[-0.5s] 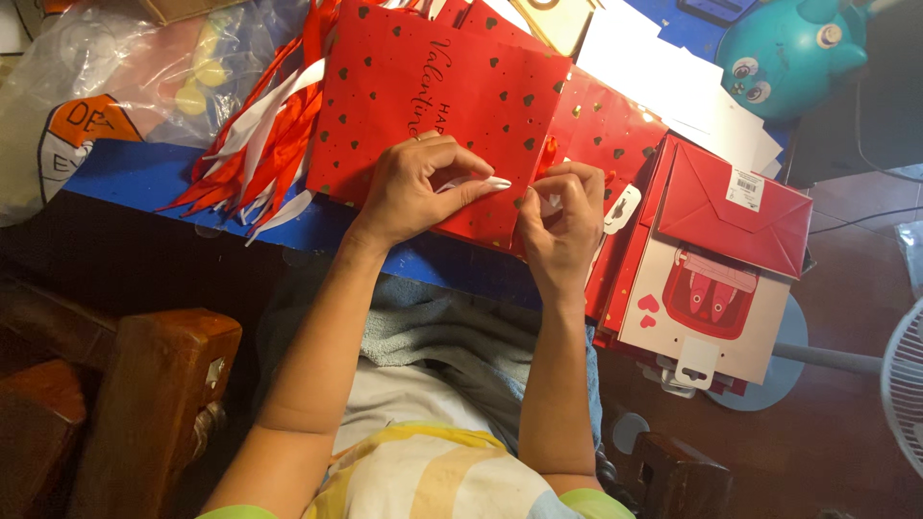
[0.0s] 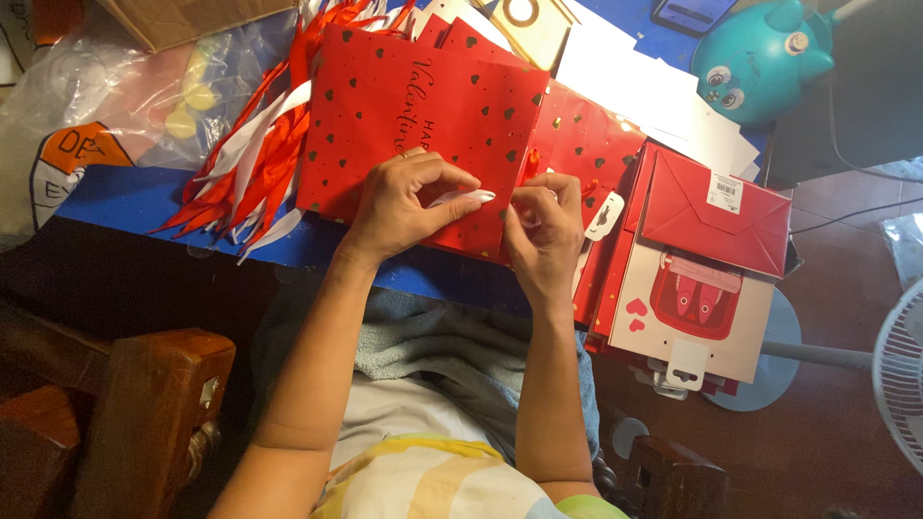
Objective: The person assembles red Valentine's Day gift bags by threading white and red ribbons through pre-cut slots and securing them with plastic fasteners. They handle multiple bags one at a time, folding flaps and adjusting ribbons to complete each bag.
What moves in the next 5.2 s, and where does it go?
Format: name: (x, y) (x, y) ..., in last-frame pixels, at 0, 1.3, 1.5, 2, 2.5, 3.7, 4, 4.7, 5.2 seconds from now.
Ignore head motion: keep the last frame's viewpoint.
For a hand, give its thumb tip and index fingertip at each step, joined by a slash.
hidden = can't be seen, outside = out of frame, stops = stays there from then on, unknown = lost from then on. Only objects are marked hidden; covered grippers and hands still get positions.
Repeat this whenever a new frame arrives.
white ribbon: (479, 196) (484, 195) (487, 195) (488, 195) (491, 198) (539, 208) (507, 184) (214, 37) hidden
left hand: (481, 205)/(471, 186) (477, 200)/(474, 185) (479, 198)/(476, 185) (487, 198)/(483, 185) (486, 198)/(479, 193) (505, 196)/(493, 183) (495, 227)/(500, 183) (186, 99)/(209, 60) (317, 151)/(290, 103)
right hand: (508, 206)/(512, 198) (512, 209)/(520, 206) (513, 212)/(521, 201) (510, 210)/(517, 207) (510, 209)/(518, 209) (551, 207)/(554, 207) (516, 190)/(533, 174) outside outside

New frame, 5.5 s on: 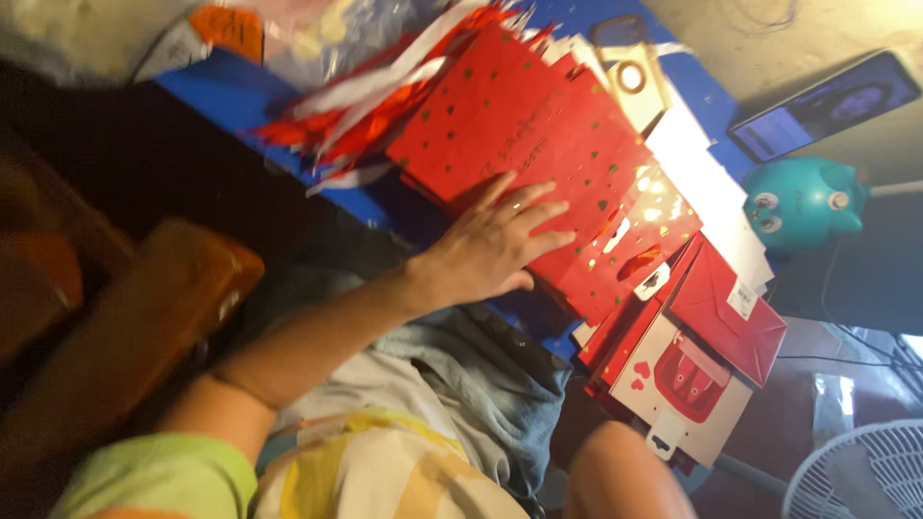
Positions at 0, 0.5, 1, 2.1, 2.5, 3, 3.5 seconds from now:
red Valentine's gift bag with gold hearts: (516, 156) (516, 156) (518, 183) (546, 201) (517, 196) stops
red ribbon handle: hidden hidden hidden (632, 271) (607, 253) (596, 245) (601, 251)
left hand: (526, 287)/(568, 236) (534, 294)/(572, 249) (560, 314)/(577, 245) (575, 280)/(598, 276) (607, 262)/(600, 246) (606, 250)/(591, 247) (597, 263)/(581, 255)
right hand: (780, 318)/(840, 288) (773, 417)/(818, 406) (632, 281)/(644, 264) (628, 283)/(637, 257) (634, 282)/(643, 258) (627, 272)/(630, 254) (621, 261)/(637, 243)

